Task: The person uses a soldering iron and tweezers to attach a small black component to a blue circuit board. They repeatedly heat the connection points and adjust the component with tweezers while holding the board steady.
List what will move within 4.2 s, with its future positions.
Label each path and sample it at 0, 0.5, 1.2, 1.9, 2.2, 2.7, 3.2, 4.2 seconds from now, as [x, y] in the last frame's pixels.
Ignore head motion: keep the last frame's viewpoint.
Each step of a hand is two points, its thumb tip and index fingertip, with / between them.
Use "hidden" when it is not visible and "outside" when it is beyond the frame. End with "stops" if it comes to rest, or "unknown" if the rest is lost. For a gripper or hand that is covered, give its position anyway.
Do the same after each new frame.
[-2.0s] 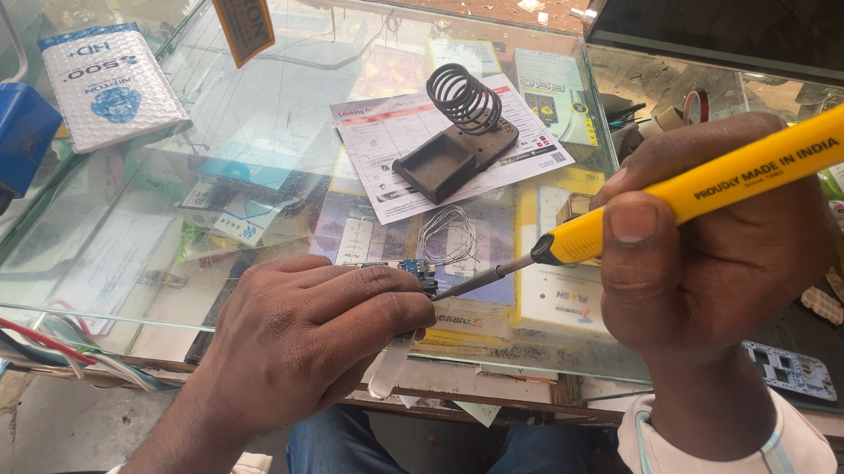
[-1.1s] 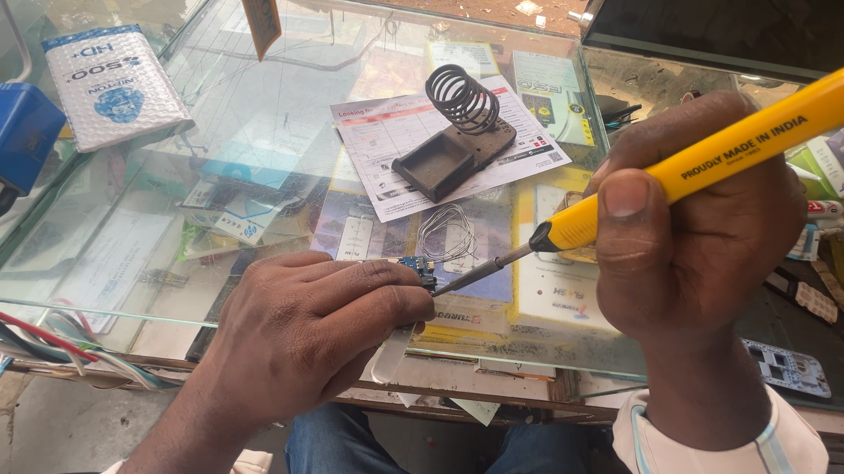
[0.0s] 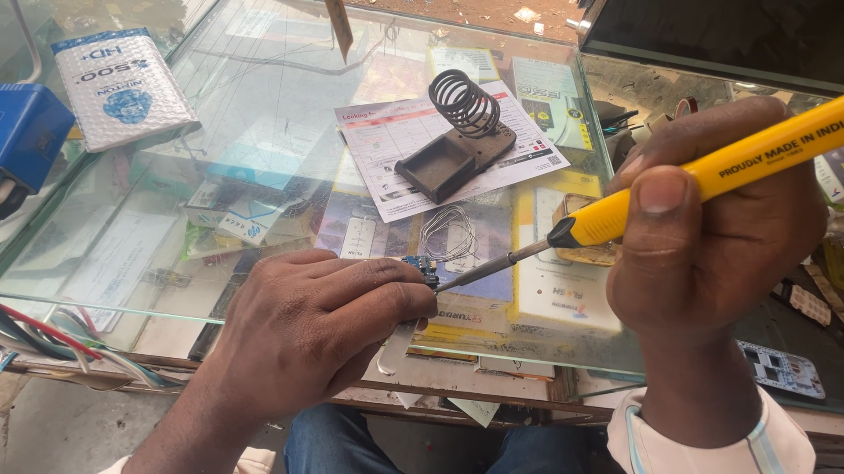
yellow soldering iron: [688, 183] [660, 186] [658, 191] [697, 190] [712, 186] [730, 184] [723, 174] [382, 1]
metal tweezers: [402, 334] [403, 334] [402, 335] [396, 337] [392, 335] [395, 332] [385, 318] [268, 232]
blue circuit board: [405, 263] [404, 263] [404, 264] [404, 263] [405, 265] [412, 269] [418, 274] [350, 317]
left hand: [399, 322]/[423, 300] [398, 324]/[423, 300] [396, 324]/[423, 303] [392, 324]/[422, 299] [395, 325]/[422, 299] [409, 358]/[422, 301] [406, 330]/[418, 298] [310, 249]/[315, 242]
right hand: [653, 188]/[643, 180] [622, 187]/[623, 181] [612, 189]/[619, 191] [661, 192]/[650, 178] [678, 192]/[663, 177] [689, 185]/[678, 167] [695, 176]/[677, 163] [373, 25]/outside

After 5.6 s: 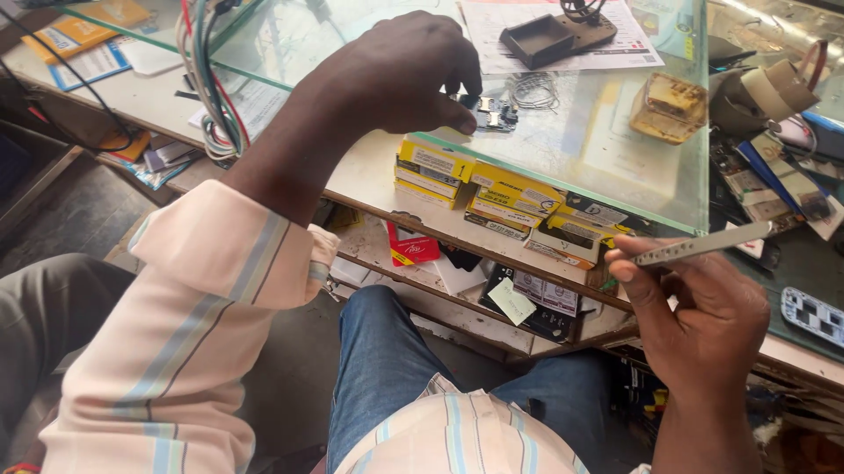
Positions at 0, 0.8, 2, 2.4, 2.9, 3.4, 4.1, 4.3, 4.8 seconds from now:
metal tweezers: [686, 248] [611, 356] [588, 353] [592, 355] [594, 355] [593, 356] [587, 347] stops
blue circuit board: [477, 111] [499, 317] [509, 358] [511, 359] [512, 359] [512, 359] [514, 350] stops
left hand: [466, 127]/[468, 94] [509, 339]/[491, 310] [516, 338]/[524, 333] [519, 337]/[526, 335] [516, 334]/[527, 339] [518, 335]/[528, 340] [521, 332]/[525, 338] [518, 328]/[528, 330] [520, 330]/[531, 330]
right hand: [624, 264]/[635, 242] [582, 350]/[571, 331] [557, 343]/[560, 335] [560, 343]/[563, 336] stops

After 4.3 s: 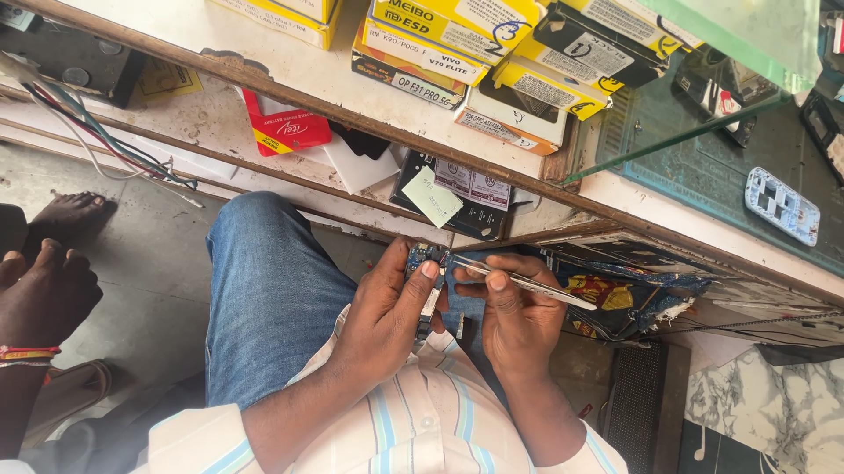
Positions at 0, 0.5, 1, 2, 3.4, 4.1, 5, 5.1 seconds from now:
left hand: [431, 263]/[446, 262] [434, 266]/[451, 262] [438, 266]/[451, 259] [440, 269]/[453, 269] [449, 275]/[450, 274] stops

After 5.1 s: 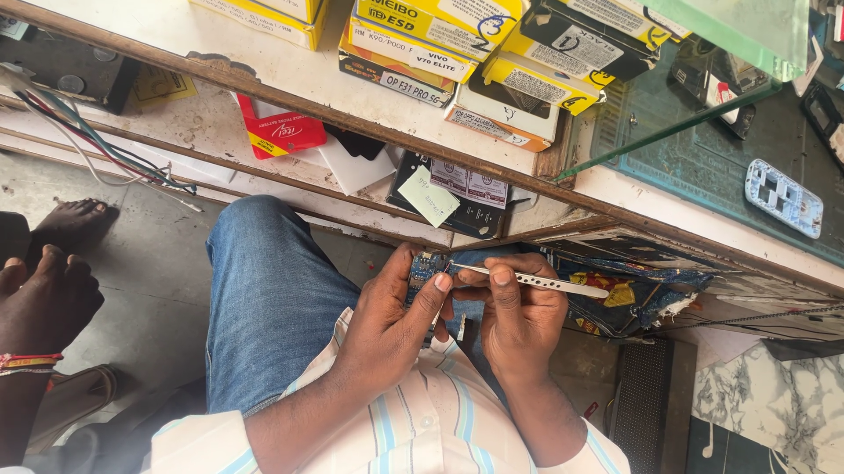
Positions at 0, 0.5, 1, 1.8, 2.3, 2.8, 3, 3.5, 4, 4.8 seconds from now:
metal tweezers: [529, 279] [531, 281] [530, 279] [534, 280] [533, 285] [531, 286] [533, 289] [533, 287] [527, 285] [513, 272]

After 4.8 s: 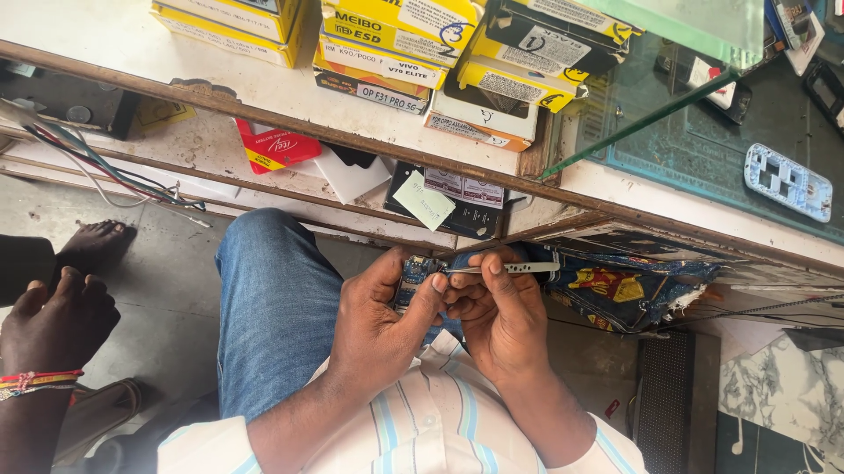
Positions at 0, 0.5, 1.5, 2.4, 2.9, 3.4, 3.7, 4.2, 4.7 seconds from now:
metal tweezers: [502, 269] [527, 275] [696, 142] [681, 189] outside outside [580, 12] stops
blue circuit board: [411, 287] [418, 287] outside outside outside outside outside outside outside
left hand: [439, 279]/[435, 288] [436, 274]/[440, 274] [86, 79]/outside outside outside outside outside outside outside
right hand: [500, 265]/[476, 265] [509, 271]/[493, 261] [671, 167]/[702, 160] [674, 214]/[704, 209] outside [636, 29]/outside outside unknown

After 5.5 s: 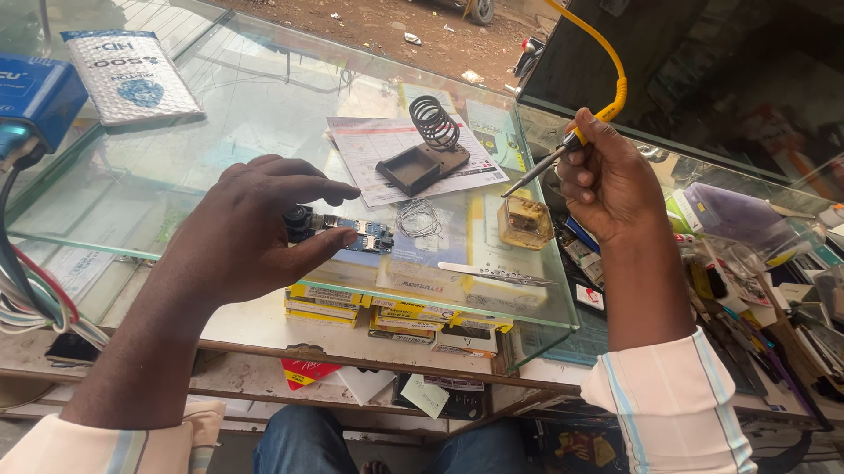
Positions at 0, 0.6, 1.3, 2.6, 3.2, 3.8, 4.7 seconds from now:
yellow soldering iron: [583, 132] [590, 145] [571, 142] [588, 137] [557, 178] [550, 179] [546, 180]
left hand: [350, 239]/[345, 200] [352, 239]/[347, 201] [353, 241]/[350, 202] [349, 242]/[350, 207] [346, 261]/[352, 239] [351, 262]/[367, 240] [350, 255]/[367, 248]
right hand: [591, 113]/[575, 135] [566, 135]/[573, 146] [542, 139]/[553, 146] [559, 126]/[571, 138] [531, 167]/[543, 176] [527, 172]/[539, 182] [523, 173]/[534, 183]

